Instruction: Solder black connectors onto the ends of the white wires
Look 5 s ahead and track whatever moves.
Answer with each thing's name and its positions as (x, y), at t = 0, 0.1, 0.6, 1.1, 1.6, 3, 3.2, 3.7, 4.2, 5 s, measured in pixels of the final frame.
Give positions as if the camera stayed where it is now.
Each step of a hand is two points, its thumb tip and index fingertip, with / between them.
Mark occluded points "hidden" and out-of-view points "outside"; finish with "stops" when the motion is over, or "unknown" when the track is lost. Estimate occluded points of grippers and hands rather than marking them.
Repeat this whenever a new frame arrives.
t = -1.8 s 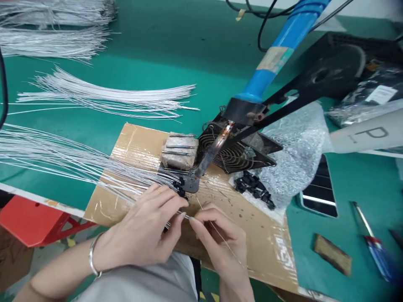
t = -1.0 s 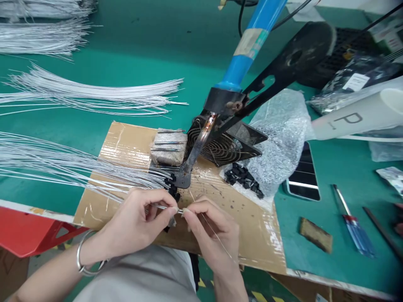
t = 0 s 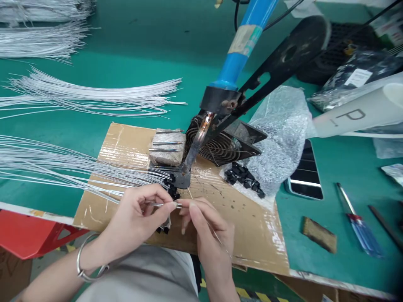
thin solder wire: (210, 226) (207, 226) (206, 223) (208, 220) (207, 220) (207, 219) (207, 222) (209, 223) (211, 218) (204, 221)
right hand: (190, 204)/(177, 203) (185, 204)/(175, 203) (182, 205)/(176, 204) (184, 208)/(177, 212) (184, 206)/(177, 207) (188, 201)/(179, 197) (181, 204)/(176, 203) (182, 204)/(178, 207) (182, 205)/(181, 213) (183, 202)/(179, 207)

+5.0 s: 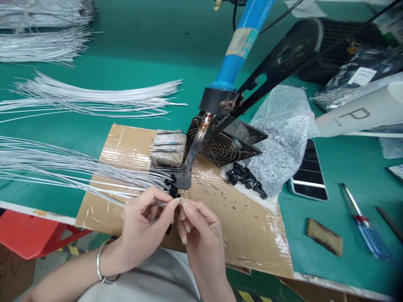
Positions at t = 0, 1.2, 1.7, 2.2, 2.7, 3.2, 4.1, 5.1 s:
small bunch of white wires: (96, 191) (96, 190) (95, 189) (97, 190) (96, 190) (98, 189) (99, 188) (101, 171)
thin solder wire: (205, 221) hidden (250, 213) (249, 216) (247, 221) (219, 228) (215, 233) (218, 220)
small black connector: hidden hidden hidden (227, 190) (220, 196) (182, 202) (181, 203) (183, 182)
left hand: (172, 200)/(171, 211) (171, 198)/(171, 205) (168, 197)/(171, 204) (169, 199)/(173, 204) (168, 196)/(171, 201) (172, 200)/(175, 208) (172, 199)/(174, 208) (175, 181)/(174, 186)
right hand: (184, 202)/(179, 208) (224, 199)/(195, 197) (229, 188)/(230, 189) (227, 189)/(229, 190) (223, 192)/(223, 192) (185, 197)/(183, 195) (188, 199)/(178, 197) (196, 197)/(200, 209)

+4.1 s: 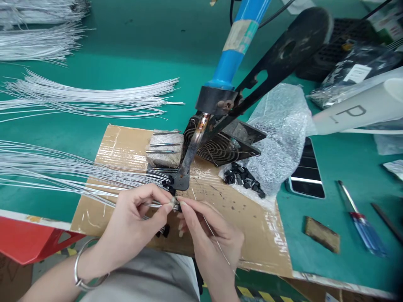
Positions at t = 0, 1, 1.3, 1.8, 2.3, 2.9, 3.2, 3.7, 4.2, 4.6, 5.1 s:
small bunch of white wires: (93, 193) (94, 175) stops
thin solder wire: (214, 237) (217, 223) (218, 217) (221, 218) (220, 217) (218, 217) (218, 217) (217, 218) (217, 219) stops
small black connector: (179, 206) (181, 184) stops
left hand: (170, 202)/(171, 211) (172, 183)/(171, 188) (174, 179)/(173, 183) (174, 177)/(174, 182) (174, 177)/(174, 181) stops
right hand: (186, 202)/(176, 199) (194, 199)/(198, 212) (196, 195)/(201, 210) (198, 192)/(201, 208) (199, 191)/(201, 207) (198, 192)/(201, 208) (197, 193)/(200, 207) (196, 191)/(200, 205) stops

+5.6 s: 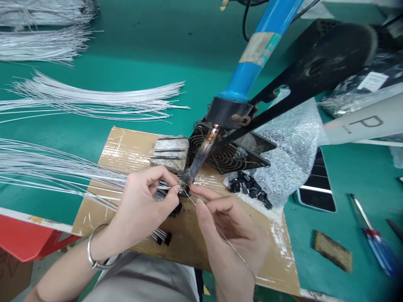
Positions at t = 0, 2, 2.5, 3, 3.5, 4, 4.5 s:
thin solder wire: (223, 237) (278, 243) (257, 247) (232, 251) (206, 256) (203, 253) (206, 251)
small bunch of white wires: hidden hidden (93, 110) outside (85, 182) (93, 193) (91, 196)
left hand: (176, 187)/(177, 192) (127, 138)/(134, 135) (122, 111)/(127, 114) (80, 139)/(79, 150) (131, 212)/(123, 216) (165, 222)/(168, 235) (168, 218)/(165, 230)
right hand: (197, 200)/(201, 215) (259, 204)/(257, 208) unknown

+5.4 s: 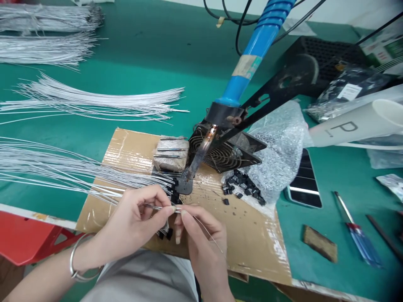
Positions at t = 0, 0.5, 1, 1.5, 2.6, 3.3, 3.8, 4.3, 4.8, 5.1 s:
thin solder wire: (203, 226) (205, 224) (205, 222) (207, 226) (207, 223) (208, 224) (212, 226) (214, 225) (237, 224) (247, 224)
left hand: (174, 205)/(169, 217) (172, 208)/(168, 220) (171, 207)/(167, 218) (175, 206)/(169, 218) (174, 204)/(170, 216) (174, 202)/(171, 212) (171, 205)/(174, 217) (173, 205)/(175, 215) (170, 198)/(171, 203) (170, 197)/(173, 201)
right hand: (183, 212)/(176, 211) (186, 211)/(180, 214) (185, 210)/(178, 215) (185, 212)/(179, 210) (188, 207)/(180, 212) (182, 206)/(179, 207) (186, 209)/(182, 214) (187, 209)/(182, 212) (227, 205)/(193, 203) (227, 198)/(230, 203)

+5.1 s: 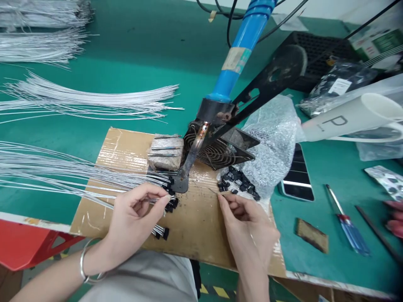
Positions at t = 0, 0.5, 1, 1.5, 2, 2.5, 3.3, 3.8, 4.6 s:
thin solder wire: (242, 220) (248, 227) (215, 227) (215, 230) (213, 231) (212, 228) (218, 221) stops
small bunch of white wires: (92, 195) (91, 195) (94, 194) (96, 193) (97, 193) (96, 184) (98, 177) (97, 177) (95, 177)
small black connector: (220, 195) (220, 201) (181, 203) (179, 204) (182, 203) (181, 194) (184, 182) stops
left hand: (165, 197)/(168, 200) (165, 196)/(168, 202) (169, 201)/(170, 207) (171, 201)/(172, 209) (172, 200)/(172, 208) (174, 192)/(172, 197) (177, 179)/(175, 183) stops
right hand: (223, 195)/(226, 200) (218, 198)/(220, 198) (183, 199)/(182, 199) (180, 201)/(178, 200) (188, 198)/(179, 197) (206, 203)/(203, 224) (196, 195)/(200, 206) (198, 193)/(201, 208) (194, 193)/(198, 206)

